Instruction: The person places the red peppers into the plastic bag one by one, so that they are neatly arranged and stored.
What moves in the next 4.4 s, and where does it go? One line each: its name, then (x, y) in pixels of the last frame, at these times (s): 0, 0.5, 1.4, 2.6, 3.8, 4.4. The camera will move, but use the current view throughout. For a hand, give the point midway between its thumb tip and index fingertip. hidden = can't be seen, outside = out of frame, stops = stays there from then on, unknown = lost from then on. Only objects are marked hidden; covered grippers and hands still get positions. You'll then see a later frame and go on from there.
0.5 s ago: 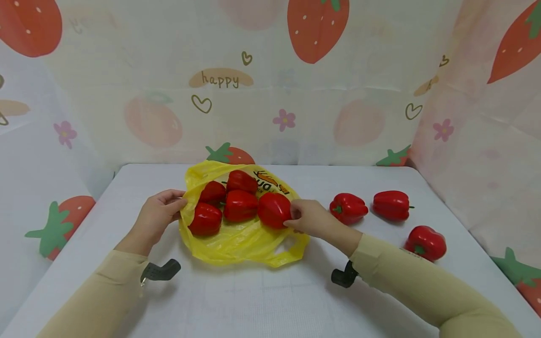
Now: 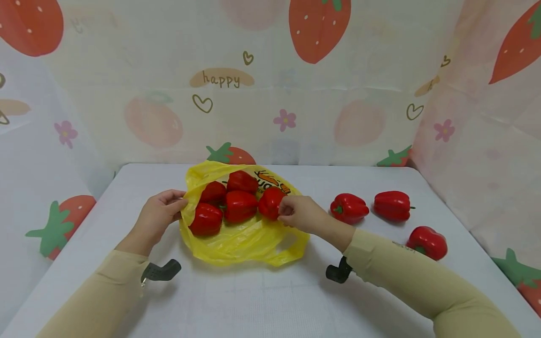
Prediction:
right hand: (275, 216) (272, 213) (272, 210) (337, 190) (340, 204) (337, 204)

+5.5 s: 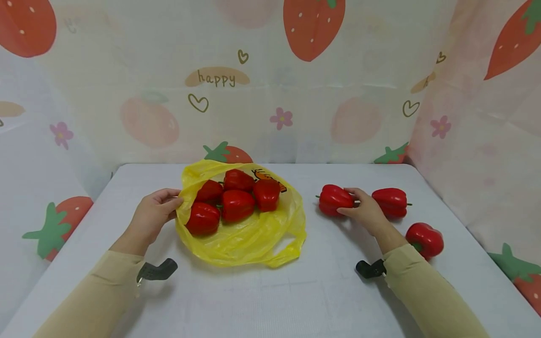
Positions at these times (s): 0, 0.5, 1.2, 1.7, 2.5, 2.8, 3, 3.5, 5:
red bell pepper: (336, 201) (331, 192) (303, 190) (270, 191) (253, 184) (250, 184) stops
right hand: (333, 197) (329, 190) (304, 187) (273, 188) (255, 183) (252, 182) (252, 182) (255, 181) (268, 183)

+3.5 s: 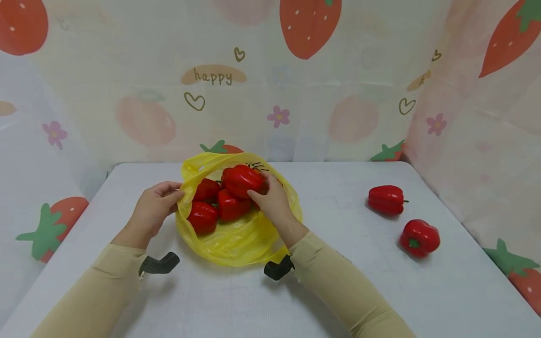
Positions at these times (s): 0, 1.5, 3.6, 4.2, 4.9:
red bell pepper: (419, 238) (419, 238) (419, 238) (408, 237) (388, 236)
right hand: (252, 180) (266, 182) (420, 218) (408, 228) (387, 234)

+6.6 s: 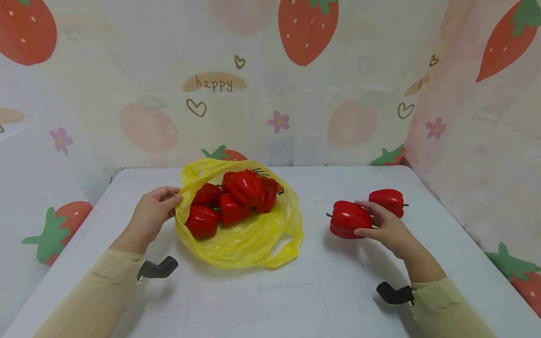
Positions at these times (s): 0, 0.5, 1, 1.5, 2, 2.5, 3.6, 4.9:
red bell pepper: (351, 220) (307, 206) (263, 204) (234, 203) (222, 196) (210, 194) (202, 192) (202, 193)
left hand: (187, 191) (187, 189) (186, 187) (186, 185) (183, 183) (183, 183) (180, 179) (179, 178)
right hand: (346, 212) (306, 200) (265, 198) (238, 196) (226, 190) (216, 190) (218, 193) (247, 176)

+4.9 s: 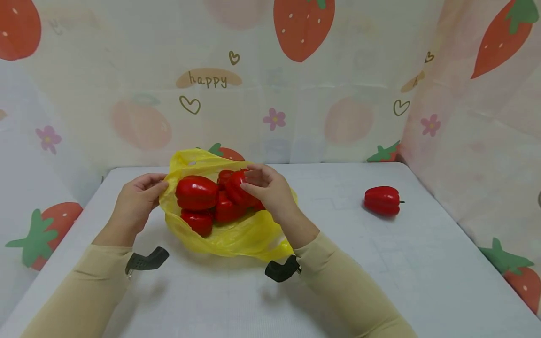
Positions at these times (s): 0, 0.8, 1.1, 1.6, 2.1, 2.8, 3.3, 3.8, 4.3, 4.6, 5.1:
red bell pepper: (382, 201) (382, 201) (382, 201) (382, 201) (382, 201) (382, 201) (382, 201) (380, 196) (371, 184) (355, 177) (305, 174)
right hand: (243, 175) (306, 168) (341, 169) (372, 173) (382, 179) (379, 190) (378, 196) (376, 193) (368, 181) (353, 174) (307, 171)

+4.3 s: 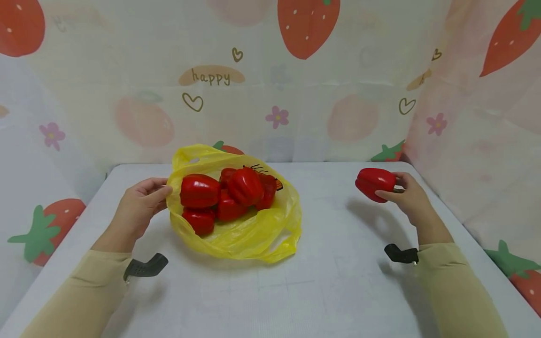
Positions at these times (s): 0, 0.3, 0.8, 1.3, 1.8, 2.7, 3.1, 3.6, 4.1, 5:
red bell pepper: (375, 184) (359, 176) (308, 174) (267, 182) (232, 195) (211, 203) (217, 193) (219, 195) (222, 213) hidden
right hand: (372, 181) (357, 173) (310, 170) (272, 179) (240, 189) (221, 198) (226, 189) (228, 192) (229, 209) unknown

